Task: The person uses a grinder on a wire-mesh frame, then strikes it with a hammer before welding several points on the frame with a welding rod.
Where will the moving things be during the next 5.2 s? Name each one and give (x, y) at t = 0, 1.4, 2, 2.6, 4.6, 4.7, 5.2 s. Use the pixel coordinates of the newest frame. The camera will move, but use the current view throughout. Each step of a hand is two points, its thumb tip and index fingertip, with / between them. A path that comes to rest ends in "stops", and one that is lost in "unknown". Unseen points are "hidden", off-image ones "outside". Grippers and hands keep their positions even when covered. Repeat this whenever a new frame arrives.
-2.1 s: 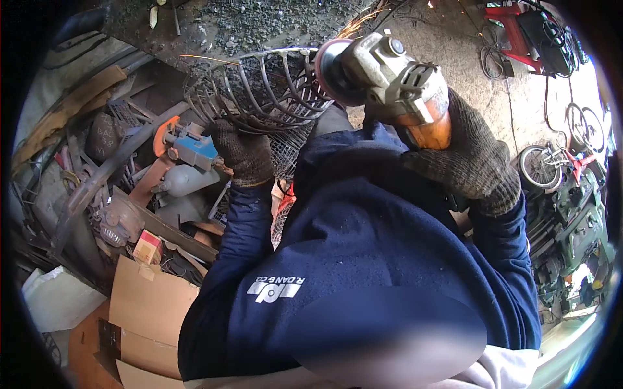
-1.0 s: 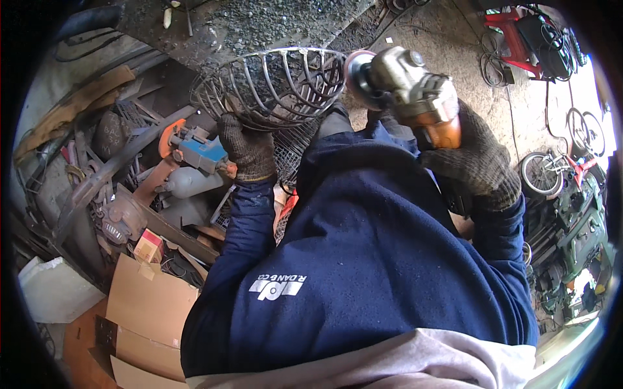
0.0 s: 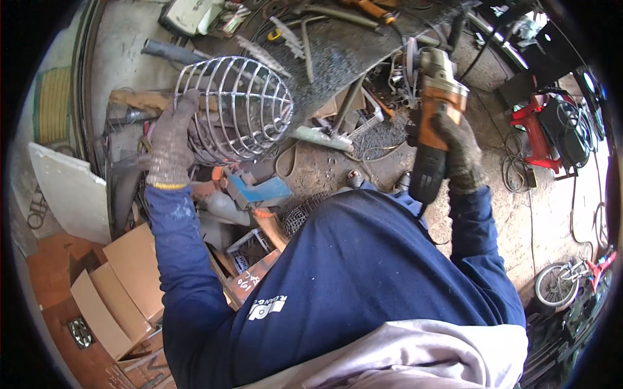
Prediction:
domed wire-mesh frame: (234, 109) (255, 90) (255, 90) (255, 90) (290, 143) (292, 141) (300, 149)
orange and black angle grinder: (438, 115) (211, 81) (195, 71) (224, 58) (219, 88) stops
left hand: (190, 94)/(199, 94) (240, 139)/(236, 123) (205, 105)/(191, 100) (228, 88)/(213, 86) (239, 173)/(230, 164) (240, 168)/(231, 159) (260, 163)/(257, 165)
right hand: (437, 116)/(431, 107) (282, 64)/(282, 40) (323, 65)/(331, 55) (317, 64)/(329, 56) (321, 78)/(325, 65) (323, 76)/(327, 63) (297, 65)/(309, 44)

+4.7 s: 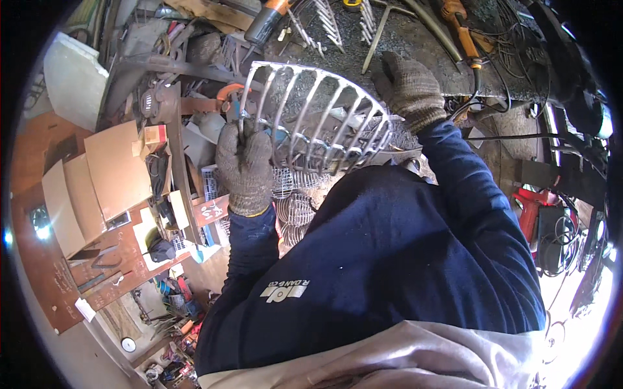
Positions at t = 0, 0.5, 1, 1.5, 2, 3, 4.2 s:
domed wire-mesh frame: (313, 117) (317, 125) (328, 126) (328, 126) (335, 133) (330, 134) (329, 134)
T-shaped metal chipping hammer: (379, 32) (379, 32) (380, 28) (384, 33) (340, 113) (332, 116) (335, 110)
left hand: (253, 135)/(247, 121) (273, 131)/(270, 131) (278, 129)/(273, 127) (284, 123)/(280, 121) (289, 127)/(285, 120) (282, 123)/(283, 116) (282, 122)/(281, 121)
right hand: (377, 74)/(388, 62) (358, 48)/(381, 32) (376, 45)/(382, 37) (374, 52)/(377, 45) (346, 141)/(350, 132) (335, 141)/(343, 123) (340, 139)/(347, 124)

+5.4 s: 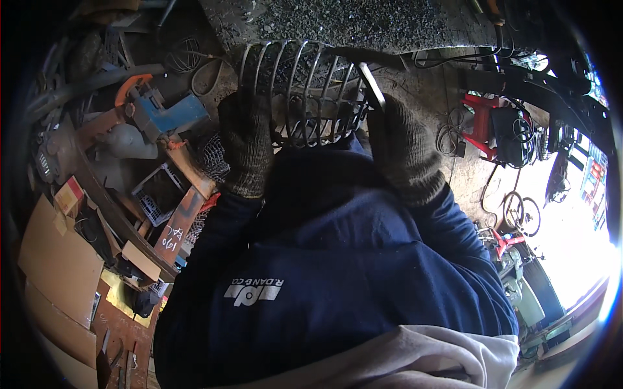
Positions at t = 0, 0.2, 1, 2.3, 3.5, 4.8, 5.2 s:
domed wire-mesh frame: (304, 93) (305, 93) (305, 91) (306, 89) (300, 89) (300, 96) (285, 91)
T-shaped metal chipping hammer: (370, 82) (395, 78) (378, 74) (383, 49) (421, 36) (416, 36) (413, 36)
left hand: (261, 99)/(252, 92) (262, 100)/(252, 95) (262, 99)/(253, 95) (268, 100)/(259, 89) (273, 111)/(250, 98) (244, 125)/(211, 107) (229, 112)/(200, 96)
right hand: (380, 115)/(385, 89) (383, 116)/(386, 89) (375, 116)/(376, 89) (380, 97)/(382, 71) (413, 60)/(403, 57) (400, 63)/(389, 57) (402, 63)/(388, 57)

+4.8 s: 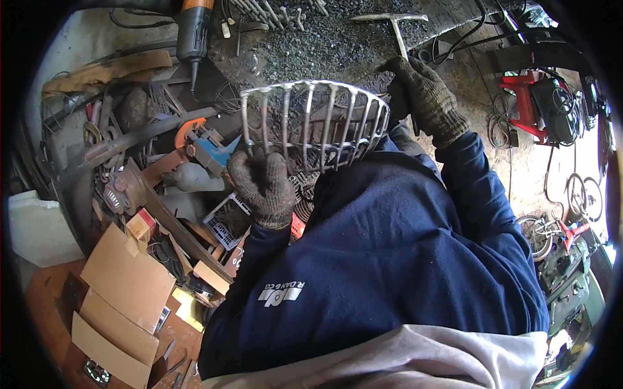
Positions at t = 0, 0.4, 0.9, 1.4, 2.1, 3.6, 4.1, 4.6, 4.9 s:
domed wire-mesh frame: (313, 124) (303, 123) (316, 132) (321, 134) (320, 137) (316, 138) (339, 143) (329, 126) (328, 123)
T-shaped metal chipping hammer: (399, 39) (398, 39) (400, 39) (409, 3) outside stops
left hand: (272, 157)/(247, 146) (261, 148)/(237, 140) (273, 165)/(251, 158) (283, 168)/(266, 166) (280, 171)/(261, 173) (271, 166)/(254, 161) (259, 182)/(252, 167) (245, 167)/(228, 140) (223, 171)/(231, 135)
right hand: (392, 71)/(386, 67) (396, 70)/(385, 67) (398, 62)/(397, 63) (409, 13)/(418, 0) (383, 9)/outside outside outside outside (379, 0)/outside

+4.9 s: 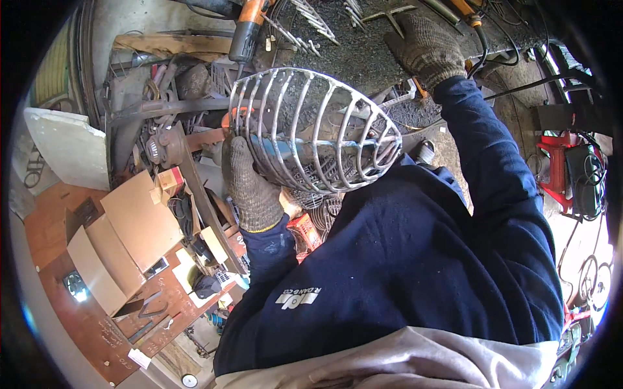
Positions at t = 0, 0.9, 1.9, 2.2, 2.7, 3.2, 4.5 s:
domed wire-mesh frame: (313, 130) (322, 128) (324, 130) (315, 129) (293, 134) (295, 137) (310, 131)
left hand: (229, 144)/(244, 124) (235, 142)/(258, 115) (243, 142)/(267, 119) (237, 149)/(254, 126) (220, 160)/(227, 138) (218, 158)/(231, 134) (235, 158)/(251, 131)

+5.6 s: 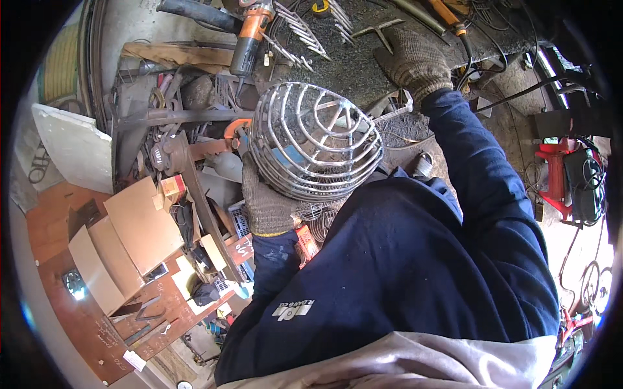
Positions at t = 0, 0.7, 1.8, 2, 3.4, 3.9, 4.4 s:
domed wire-mesh frame: (315, 142) (311, 143) (313, 131) (315, 131) (311, 129) (316, 118) (314, 119)
left hand: (246, 155)/(266, 132) (243, 163)/(260, 134) (258, 151)/(276, 132) (259, 150)/(278, 131) (263, 145)/(284, 128) (263, 128)/(280, 115) (266, 122)/(278, 112)
right hand: (379, 50)/(389, 32) (378, 50)/(388, 32) (378, 50)/(388, 32) (378, 51)/(388, 32) (566, 70)/(566, 73) unknown

